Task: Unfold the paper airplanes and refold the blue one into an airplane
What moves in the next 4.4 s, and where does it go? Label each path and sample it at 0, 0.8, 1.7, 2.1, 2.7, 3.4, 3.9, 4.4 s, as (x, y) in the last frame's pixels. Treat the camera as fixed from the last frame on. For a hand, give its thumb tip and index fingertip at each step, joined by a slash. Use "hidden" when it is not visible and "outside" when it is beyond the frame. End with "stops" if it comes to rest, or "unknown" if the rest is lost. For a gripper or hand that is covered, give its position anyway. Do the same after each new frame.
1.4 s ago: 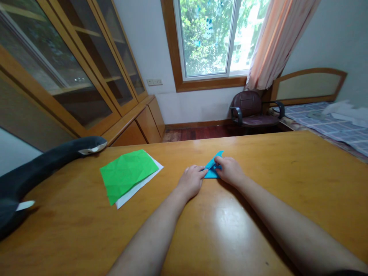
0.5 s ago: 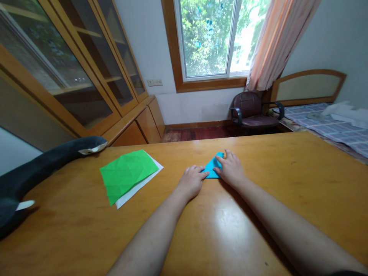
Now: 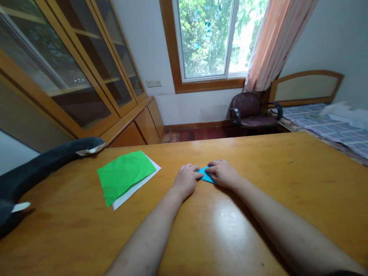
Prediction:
blue folded paper: (206, 175) (202, 184) (202, 184) (203, 184) (202, 186) (201, 185) (200, 185) (198, 184)
left hand: (200, 177)/(204, 179) (199, 182)/(200, 172) (200, 183)/(201, 172) (200, 183)/(201, 171) (200, 184)/(201, 171) (200, 183)/(202, 171) (200, 180)/(203, 173) (199, 175)/(200, 174)
right hand: (209, 174)/(207, 175) (205, 176)/(204, 175) (204, 177)/(200, 168) (204, 178)/(200, 168) (204, 180)/(198, 170) (201, 180)/(199, 183) stops

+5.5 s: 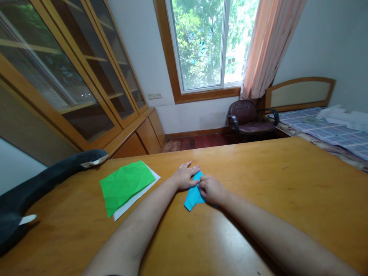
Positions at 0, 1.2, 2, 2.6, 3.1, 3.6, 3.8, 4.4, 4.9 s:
blue folded paper: (196, 191) (196, 190) (196, 190) (196, 190) (196, 190) (200, 190) (199, 191) (201, 185) (201, 184)
left hand: (198, 183)/(201, 169) (196, 180)/(200, 173) (194, 192)/(198, 176) (190, 200)/(196, 176) (192, 190)/(198, 184) (196, 194)/(199, 186) (198, 195)/(200, 188) (202, 196)/(202, 195) (194, 191)/(193, 194)

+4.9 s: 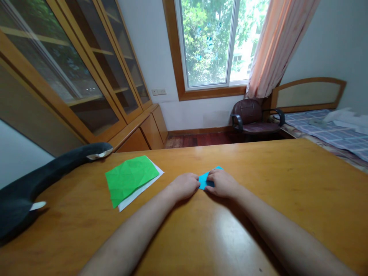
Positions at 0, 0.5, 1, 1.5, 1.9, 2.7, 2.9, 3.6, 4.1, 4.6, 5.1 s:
blue folded paper: (204, 181) (204, 180) (208, 184) (212, 183) (212, 182) (202, 169) (205, 170) (204, 169) (205, 168) (207, 172) (200, 167)
left hand: (198, 187)/(196, 190) (197, 187)/(197, 189) (199, 184)/(203, 185) (203, 182)/(203, 184) (204, 188)/(204, 188) (199, 183)/(196, 187) (204, 183)/(203, 187) (204, 176)/(200, 176) (205, 177)/(205, 172) (207, 183)/(206, 175) (203, 176)/(199, 169)
right hand: (206, 188)/(209, 186) (209, 192)/(211, 188) (219, 185)/(215, 187) (220, 177)/(216, 179) (219, 178)/(215, 180) (202, 175)/(205, 178) (198, 178)/(203, 178) (201, 176)/(202, 176) (201, 173)/(203, 175) (208, 166)/(214, 171) (207, 165)/(209, 170)

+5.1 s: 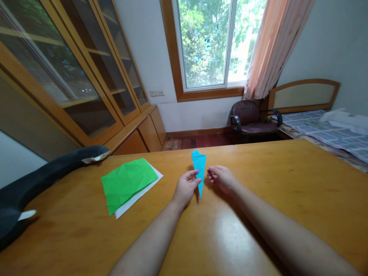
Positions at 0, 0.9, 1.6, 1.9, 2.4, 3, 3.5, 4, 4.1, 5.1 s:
blue folded paper: (200, 169) (182, 166) (202, 174) (206, 177) (208, 180) (208, 174) (208, 174) (207, 180) (203, 182) (200, 184)
left hand: (203, 179)/(199, 172) (192, 172)/(190, 167) (211, 193)/(208, 183) (212, 199)/(212, 188) (211, 204)/(214, 195) (196, 183)/(189, 181) (191, 179)/(190, 179) (189, 185)/(193, 185) (190, 186)/(193, 186) (197, 183)/(199, 185)
right hand: (208, 167)/(210, 172) (199, 191)/(204, 194) (203, 173)/(209, 179) (208, 172)/(214, 175) (208, 172)/(212, 174) (213, 172)/(217, 169) (217, 175)/(216, 161) (213, 172)/(208, 171) (206, 179)/(204, 179) (202, 182)/(205, 184)

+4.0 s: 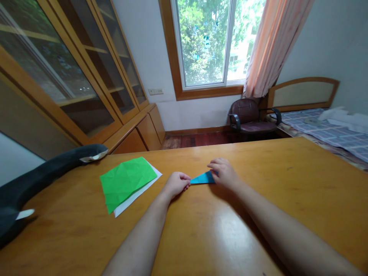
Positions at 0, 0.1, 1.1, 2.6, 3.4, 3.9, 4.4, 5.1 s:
blue folded paper: (206, 179) (202, 181) (199, 182) stops
left hand: (188, 183)/(192, 183) (189, 184)/(192, 184) (196, 182)/(198, 184) (196, 182)/(198, 183) (190, 183)/(194, 184) (193, 186)/(196, 188) stops
right hand: (212, 170)/(207, 169) (205, 177)/(203, 177) (201, 180)/(204, 182) (205, 180)/(206, 183) (205, 183)/(206, 185) (202, 185)/(201, 186) (203, 188)/(201, 187) (206, 188)/(197, 185)

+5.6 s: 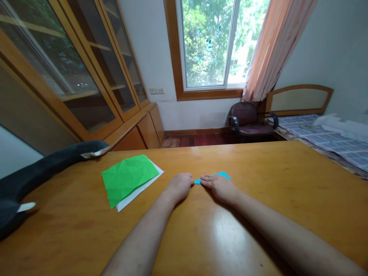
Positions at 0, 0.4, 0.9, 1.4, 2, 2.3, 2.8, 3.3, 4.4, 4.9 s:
blue folded paper: (199, 182) (199, 181) (199, 181) (204, 181) (207, 180) stops
left hand: (191, 184)/(191, 187) (191, 185)/(192, 189) (194, 185)/(193, 188) (199, 184)/(197, 189) (204, 185)/(203, 189) (199, 180)/(198, 184) (202, 183)/(204, 185) (203, 184)/(205, 187) (202, 186)/(202, 189) (202, 186)/(202, 190)
right hand: (207, 186)/(198, 183) (208, 188)/(198, 185) (207, 186)/(198, 184) (209, 183)/(205, 186) (212, 184)/(208, 187) (211, 185)/(208, 188) (209, 188)/(206, 190) (209, 187)/(206, 192) (211, 186)/(209, 191) (211, 185)/(211, 190)

